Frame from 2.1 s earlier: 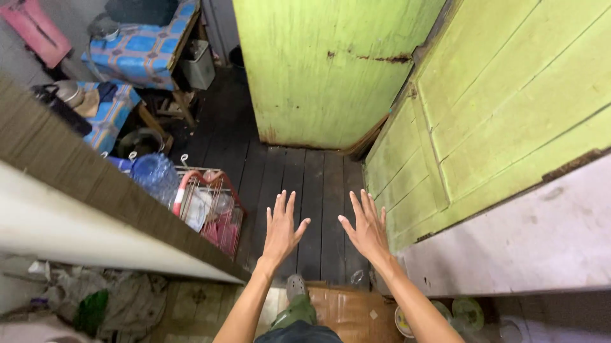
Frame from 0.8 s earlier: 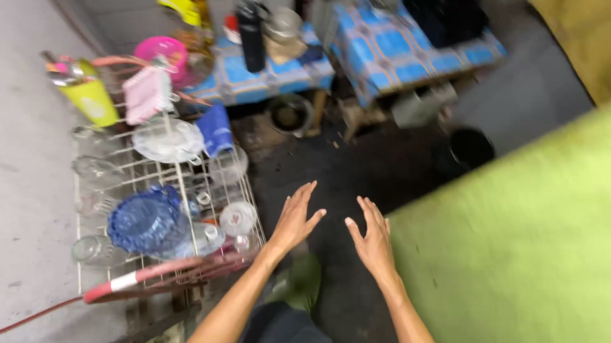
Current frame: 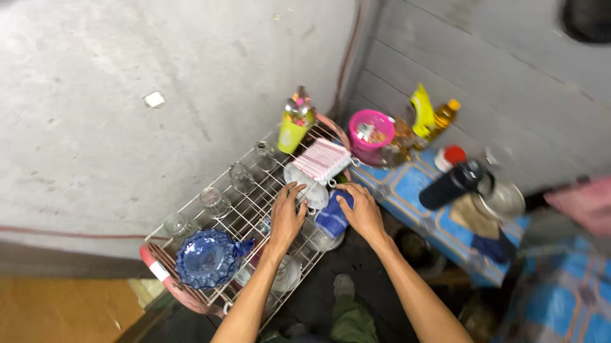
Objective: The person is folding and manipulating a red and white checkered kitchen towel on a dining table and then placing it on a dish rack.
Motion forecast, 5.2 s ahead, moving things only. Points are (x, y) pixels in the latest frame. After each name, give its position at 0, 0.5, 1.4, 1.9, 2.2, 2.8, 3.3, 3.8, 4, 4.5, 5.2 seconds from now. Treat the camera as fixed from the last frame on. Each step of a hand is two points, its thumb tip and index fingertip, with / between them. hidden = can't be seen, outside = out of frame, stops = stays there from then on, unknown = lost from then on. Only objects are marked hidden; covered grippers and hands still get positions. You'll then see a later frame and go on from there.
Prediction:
red and white checkered towel: (320, 159) (308, 157) (182, 268) (69, 340) outside outside outside outside outside outside outside
left hand: (305, 202)/(303, 185) (307, 170)/(303, 166) (52, 319)/(54, 314) outside outside outside outside outside outside outside outside
right hand: (338, 199)/(339, 186) (327, 158)/(323, 149) (116, 276)/(116, 270) outside outside outside outside outside outside/(114, 342) outside outside

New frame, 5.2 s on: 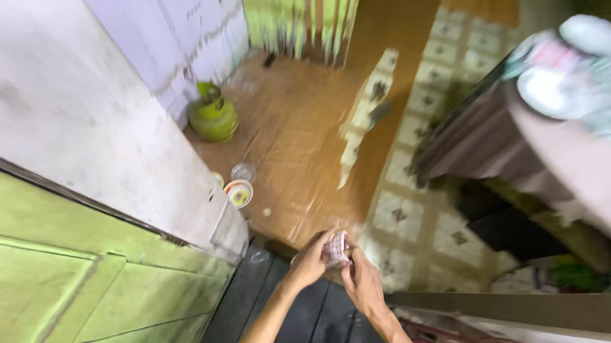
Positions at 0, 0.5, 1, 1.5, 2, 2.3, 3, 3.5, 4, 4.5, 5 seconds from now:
red and white checkered towel: (335, 250) (411, 208) (406, 67) (407, 46) (450, 17) (467, 3) (471, 43) (454, 110) (450, 137) (454, 148) (529, 200)
left hand: (325, 252)/(337, 225) (389, 174)/(389, 153) (384, 64)/(382, 60) (430, 21)/(435, 20) (446, 9)/(442, 13) outside (473, 13)/(475, 15) (486, 61)/(481, 70) (488, 111)/(476, 118) (514, 146)/(514, 154) (565, 169)/(575, 177)
right hand: (345, 264)/(347, 248) (441, 165)/(434, 167) (454, 40)/(451, 44) (427, 8)/(442, 3) (469, 7)/(470, 7) outside (511, 53)/(512, 52) (490, 150)/(504, 156) (472, 178)/(511, 198) (457, 180)/(492, 221) (607, 249)/(602, 251)

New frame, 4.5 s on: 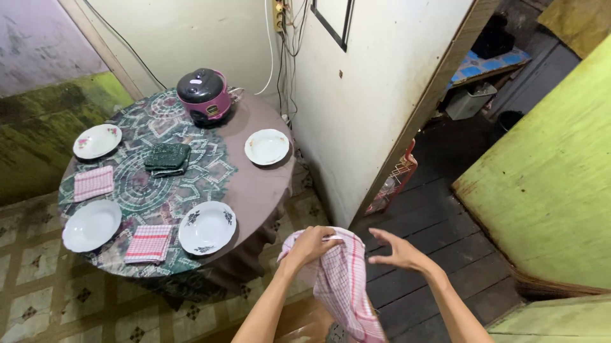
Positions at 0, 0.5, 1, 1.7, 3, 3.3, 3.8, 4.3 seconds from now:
red and white checkered towel: (342, 281) (357, 216) (329, 233) (283, 260) (313, 291) (310, 277) (339, 259) (346, 238)
left hand: (339, 242)/(334, 240) (335, 209)/(333, 203) (332, 224)/(320, 205) (259, 267)/(263, 251) (273, 250)/(277, 238) (282, 242)/(291, 213) (279, 224)/(284, 215) (256, 199)/(255, 195)
right hand: (370, 263)/(371, 229) (398, 181)/(391, 182) (342, 210)/(346, 208) (323, 227)/(323, 227) (374, 272)/(378, 268) (358, 249)/(358, 247) (372, 228)/(376, 228) (423, 211)/(423, 207)

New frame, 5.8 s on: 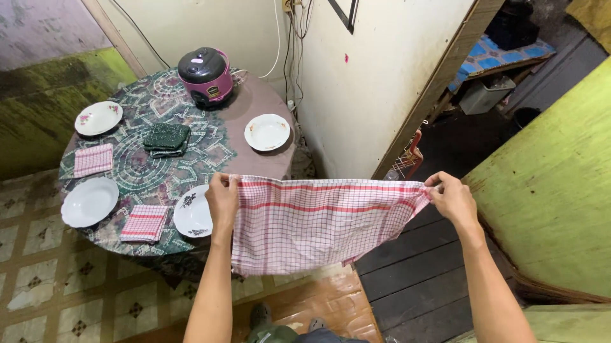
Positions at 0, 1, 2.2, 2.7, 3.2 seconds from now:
red and white checkered towel: (315, 221) (324, 229) (319, 232) (311, 229) (304, 210)
left hand: (236, 176)/(231, 181) (327, 193)/(327, 190) (321, 195)/(321, 191) (312, 194)/(314, 188) (269, 172)/(268, 171)
right hand: (427, 191)/(426, 188) (339, 195)/(340, 191) (329, 197)/(330, 193) (321, 201)/(324, 190) (356, 211)/(361, 185)

